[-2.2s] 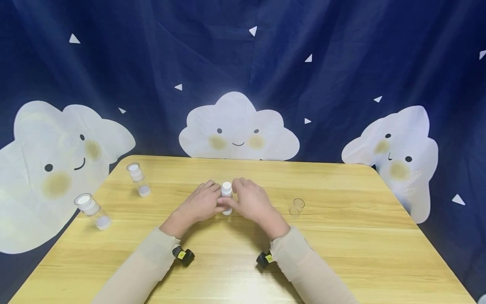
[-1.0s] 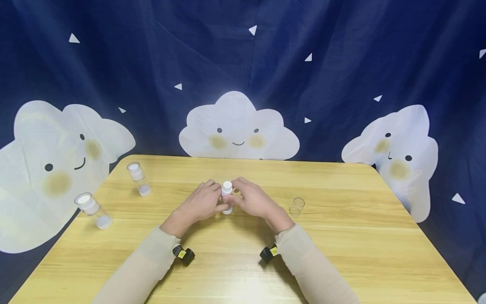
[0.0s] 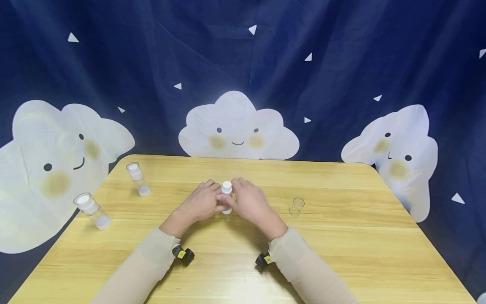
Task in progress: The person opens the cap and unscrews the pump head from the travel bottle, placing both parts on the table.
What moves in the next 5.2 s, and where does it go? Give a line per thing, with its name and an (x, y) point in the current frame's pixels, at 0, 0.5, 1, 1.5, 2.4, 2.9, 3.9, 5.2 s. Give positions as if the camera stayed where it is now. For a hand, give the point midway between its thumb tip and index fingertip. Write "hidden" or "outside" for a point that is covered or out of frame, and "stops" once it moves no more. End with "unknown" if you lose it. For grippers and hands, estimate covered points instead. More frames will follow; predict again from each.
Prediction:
white pump head: (227, 188) (227, 188) (226, 188) (227, 188) (227, 188) (227, 188) (230, 183) (255, 187)
right hand: (224, 197) (224, 195) (224, 194) (223, 192) (224, 195) (224, 195) (225, 189) (255, 193)

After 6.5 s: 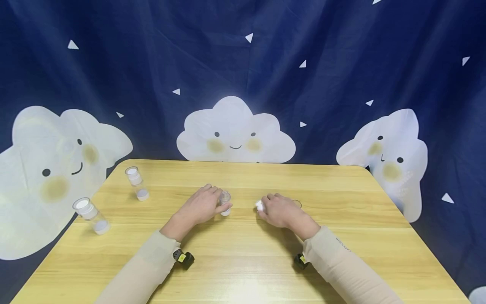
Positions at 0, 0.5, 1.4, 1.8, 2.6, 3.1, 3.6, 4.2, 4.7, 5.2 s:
left hand: (224, 201) (224, 201) (224, 202) (225, 201) (223, 199) (218, 199) (203, 203) (179, 203) (157, 203) (142, 196)
right hand: (260, 209) (258, 209) (258, 211) (258, 212) (260, 213) (258, 211) (255, 204) (240, 195) (214, 196) (185, 207)

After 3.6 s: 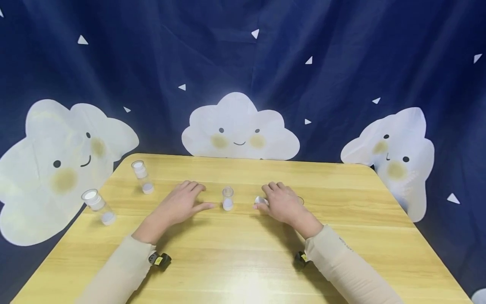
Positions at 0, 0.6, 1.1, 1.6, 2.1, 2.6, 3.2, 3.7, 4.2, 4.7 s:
clear travel bottle with white pump: (144, 179) (144, 179) (144, 179) (144, 179) (144, 179) (144, 179) (147, 180) (152, 185) (156, 192) (158, 200)
clear plastic cap: (139, 168) (139, 168) (139, 168) (139, 168) (139, 168) (139, 169) (143, 169) (148, 174) (153, 181) (155, 190)
left hand: (207, 197) (184, 197) (162, 196) (147, 189) (139, 183) (142, 180) (148, 181) (155, 188) (159, 197) (159, 209)
right hand: (258, 200) (243, 191) (218, 190) (189, 200) (181, 201) (181, 201) (176, 200) (171, 201) (163, 199) (158, 199)

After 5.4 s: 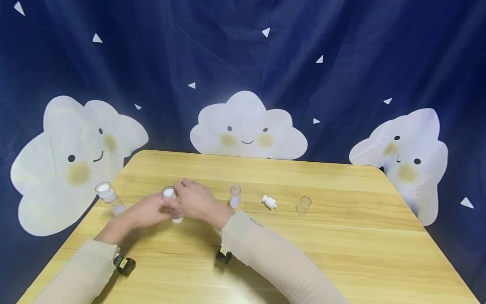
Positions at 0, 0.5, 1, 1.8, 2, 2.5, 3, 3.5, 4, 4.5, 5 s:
clear travel bottle with white pump: (173, 207) (181, 213) (193, 217) (215, 217) (219, 217) (231, 218) stops
clear plastic cap: (169, 194) (177, 201) (191, 206) (213, 206) (219, 206) (231, 207) (237, 208) (237, 208) (234, 207) (237, 191) (248, 187)
left hand: (178, 213) (186, 214) (199, 219) (213, 218) (218, 218) (230, 218) (236, 221) (239, 223) (236, 223) stops
right hand: (167, 200) (176, 208) (189, 213) (212, 211) (217, 212) (226, 210) (231, 212) (233, 214) (230, 213) (235, 200) (246, 196)

